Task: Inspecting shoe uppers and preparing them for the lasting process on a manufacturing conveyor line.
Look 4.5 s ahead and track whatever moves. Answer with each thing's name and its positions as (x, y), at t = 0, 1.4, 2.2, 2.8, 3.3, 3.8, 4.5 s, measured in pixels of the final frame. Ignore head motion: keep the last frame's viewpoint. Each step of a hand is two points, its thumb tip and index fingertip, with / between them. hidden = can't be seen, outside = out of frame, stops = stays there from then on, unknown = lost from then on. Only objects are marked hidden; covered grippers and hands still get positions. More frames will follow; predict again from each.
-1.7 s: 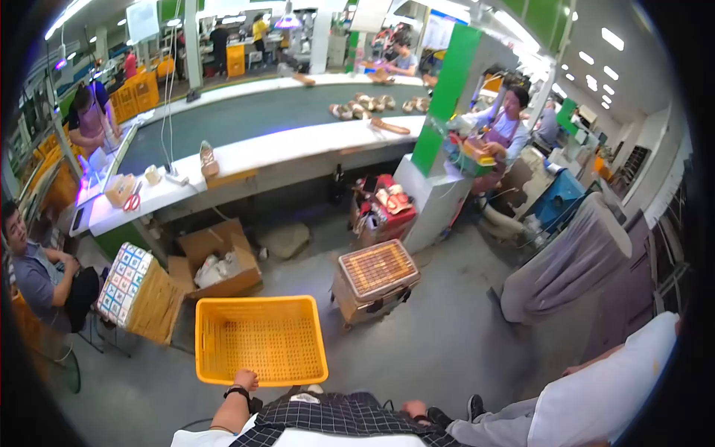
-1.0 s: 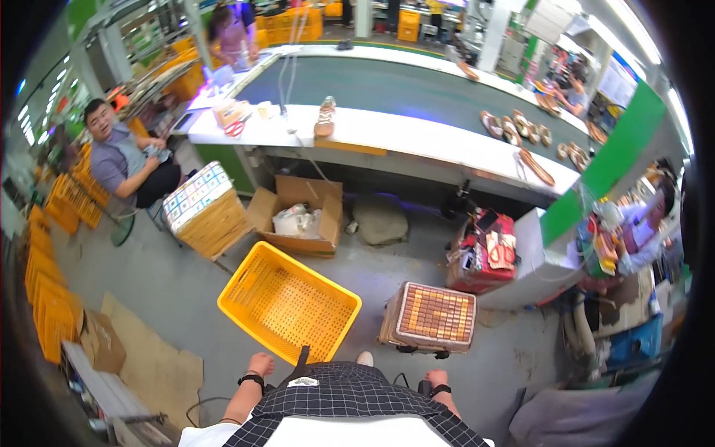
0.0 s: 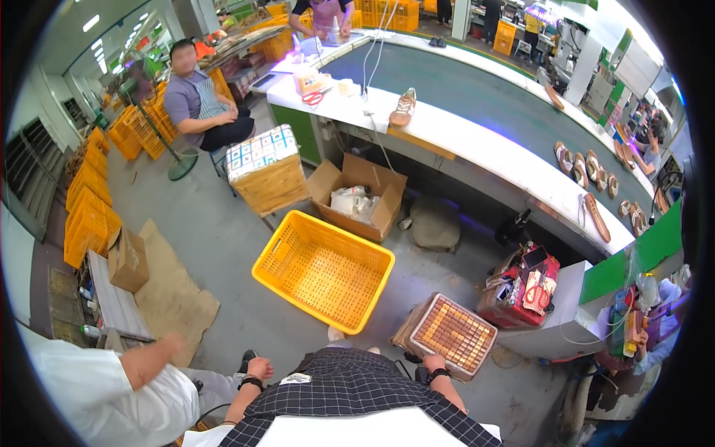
left hand: (268, 360)/(268, 360) (231, 338)/(233, 341) (241, 347)/(239, 347) (249, 345)/(249, 343) (252, 334)/(252, 337) (275, 323)/(276, 326) (277, 329)/(274, 329)
right hand: (422, 362)/(421, 363) (355, 320)/(356, 323) (349, 305)/(355, 306) (358, 312)/(362, 316) (380, 336)/(382, 338) (401, 350)/(403, 354) (415, 345)/(416, 347)

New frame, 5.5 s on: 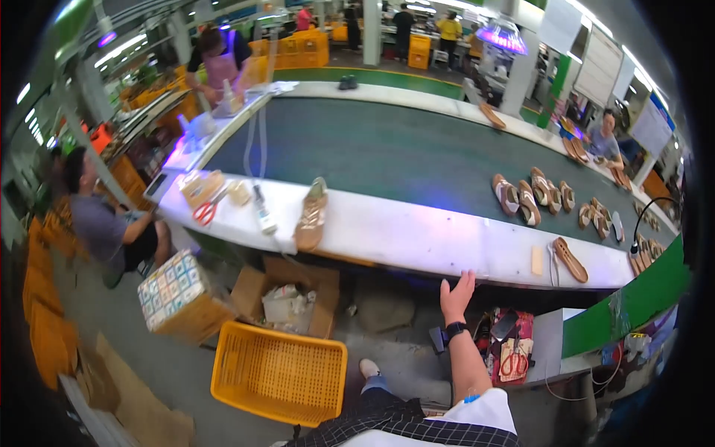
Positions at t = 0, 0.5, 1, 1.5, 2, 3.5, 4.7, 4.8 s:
brown sneaker with white stripes: (505, 194) (505, 194) (505, 194) (505, 194) (505, 194) (491, 188) (458, 211) (465, 209)
brown sneaker with white stripes: (527, 202) (527, 202) (527, 202) (527, 202) (527, 202) (527, 202) (510, 196) (520, 202)
thin white stick: hidden (446, 224) (445, 221) (471, 243) (557, 272) hidden hidden hidden
left hand: (281, 420)/(285, 429) (285, 400)/(291, 414) (275, 374)/(274, 384) (275, 365)/(273, 370) (293, 342)/(292, 343) (373, 289)/(368, 283) (464, 232)/(439, 219) (469, 229)/(445, 214)
right hand: (444, 283)/(463, 272) (456, 257)/(473, 249) (440, 231)/(449, 230) (472, 251)/(476, 253) (552, 289)/(553, 285) (484, 198)/(495, 199) (508, 217)/(517, 191) (516, 212)/(522, 200)

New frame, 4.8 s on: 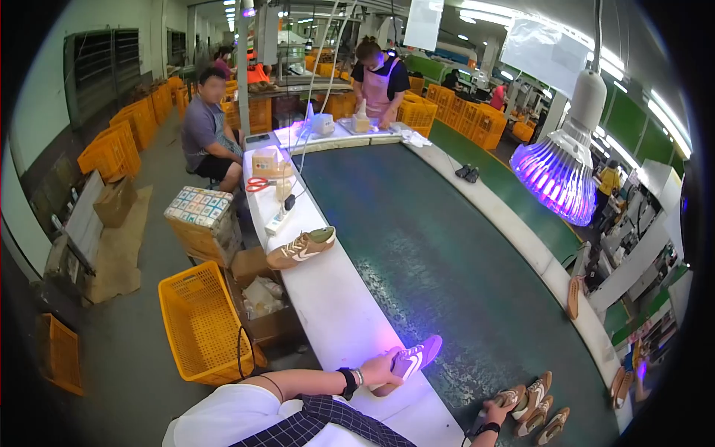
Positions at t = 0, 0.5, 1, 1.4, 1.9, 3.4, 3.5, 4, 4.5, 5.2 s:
brown sneaker with white stripes: (409, 362) (358, 343) (312, 278) (319, 275) stops
brown sneaker with white stripes: (506, 402) (414, 386) (339, 304) (338, 301) (330, 299) (330, 296) (323, 297) (336, 305) (343, 318) (395, 305)
brown sneaker with white stripes: (534, 397) (534, 397) (534, 397) (534, 397) (534, 397) (496, 385) (487, 381) (402, 359) (376, 348) (432, 334)
left hand: (401, 382)/(400, 350) (354, 352)/(351, 331) (309, 302)/(309, 279) (306, 315)/(308, 280) (311, 292)/(306, 263) (316, 319)/(312, 289) (313, 322)/(306, 290) (317, 315)/(330, 303) (303, 318)/(335, 308) (365, 326)/(388, 284)
right hand: (490, 408)/(511, 402) (425, 391)/(422, 383) (327, 324)/(347, 324) (312, 327)/(330, 317) (317, 334)/(321, 324) (503, 387)/(499, 382) (494, 387)/(489, 380) (390, 388)/(398, 364) (362, 381)/(379, 357) (423, 366)/(440, 345)

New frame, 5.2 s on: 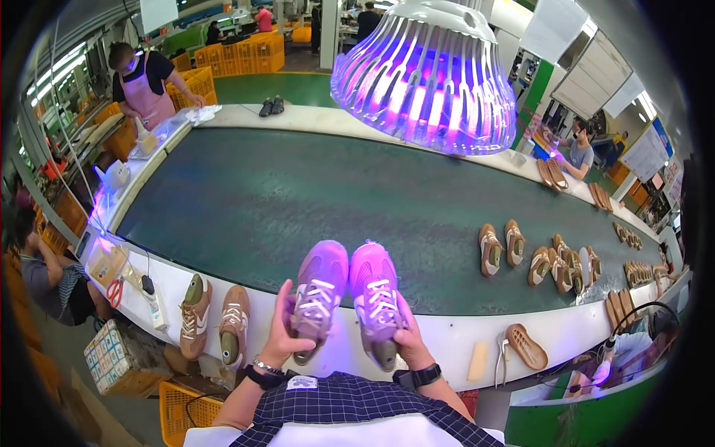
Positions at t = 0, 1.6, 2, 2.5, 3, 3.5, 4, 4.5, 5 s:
brown sneaker with white stripes: (234, 325) (234, 325) (234, 325) (234, 325) (234, 325) (234, 325) (232, 325) (285, 315) (325, 313)
brown sneaker with white stripes: (317, 297) (290, 305) (289, 305) (288, 305) (292, 318) (286, 312) stops
brown sneaker with white stripes: (377, 302) (381, 307) (381, 306) (384, 305) (388, 332) (384, 336) (359, 338) (337, 326) (376, 323)
left hand: (316, 345)/(293, 285) (277, 303)/(284, 293) (279, 303)/(286, 295) (279, 301)/(286, 293) (275, 331)/(271, 326) (206, 336)/(212, 335) (227, 347)/(233, 327) (269, 357)/(276, 305) (295, 350)/(306, 301)
right hand: (397, 331)/(388, 291) (391, 304)/(385, 294) (389, 305)/(383, 297) (386, 305)/(381, 296) (418, 332)/(394, 337) (414, 343)/(397, 347) (389, 367)/(368, 351) (363, 367)/(334, 334) (400, 342)/(355, 330)

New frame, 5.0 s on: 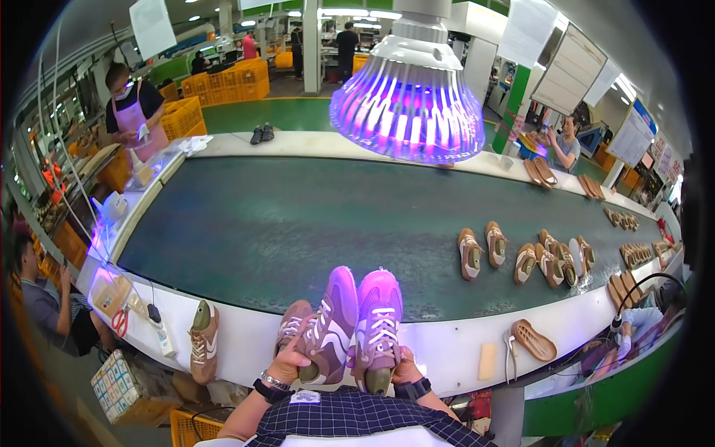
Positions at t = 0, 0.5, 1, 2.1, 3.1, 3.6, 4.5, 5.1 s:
brown sneaker with white stripes: (330, 326) (323, 333) (322, 334) (301, 328) (297, 324) (295, 324) (255, 344) (251, 340)
brown sneaker with white stripes: (379, 329) (391, 331) (380, 334) (387, 314) (387, 318) (388, 319) (451, 338) (471, 343)
left hand: (304, 363)/(311, 317) (296, 366)/(306, 328) (294, 369)/(305, 330) (287, 324)/(300, 308) (287, 325)/(290, 316) (287, 326)/(290, 315) (242, 345)/(241, 341) (296, 357)/(282, 331)
right hand: (403, 346)/(360, 341) (393, 335)/(361, 346) (379, 335)/(352, 352) (400, 319)/(386, 306) (392, 322)/(380, 314) (390, 325)/(379, 316) (474, 337)/(444, 338) (489, 360)/(488, 356)

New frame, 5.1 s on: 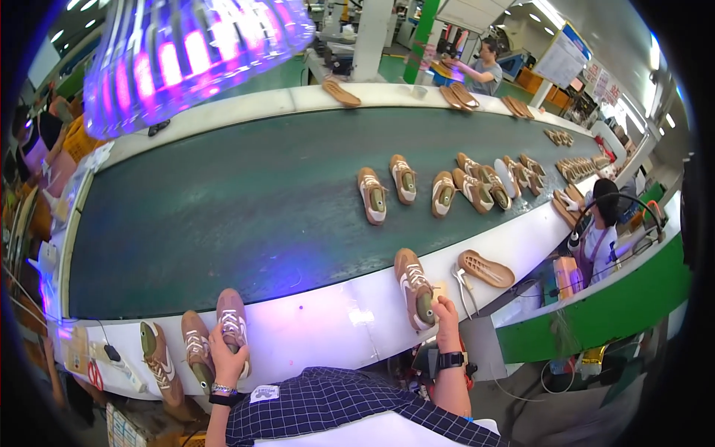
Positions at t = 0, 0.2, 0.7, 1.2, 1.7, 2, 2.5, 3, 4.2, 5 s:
brown sneaker with white stripes: (232, 326) (231, 325) (227, 330) (227, 327) (222, 327) (225, 330) (222, 333) (224, 332) (244, 331) (248, 317)
brown sneaker with white stripes: (371, 196) (371, 196) (372, 195) (365, 201) (331, 277) (353, 303) (355, 297) stops
brown sneaker with white stripes: (402, 179) (402, 179) (402, 179) (402, 179) (402, 179) (402, 179) (402, 179) (388, 181) (283, 319) (284, 305)
left hand: (244, 348)/(222, 326) (241, 347)/(221, 328) (243, 351)/(219, 343) (243, 344)/(218, 339) (237, 352)/(214, 341) (233, 356)/(211, 340) (231, 356)/(207, 344) (238, 355)/(206, 344) (242, 367)/(226, 332) (238, 361)/(228, 317)
right hand: (439, 301)/(437, 295) (427, 274)/(438, 266) (369, 207)/(382, 201) (365, 204)/(364, 203) (349, 291)/(342, 284) (355, 325)/(365, 314) (382, 214)/(395, 205) (385, 193)/(398, 190) (335, 337)/(304, 317) (330, 333)/(305, 307)

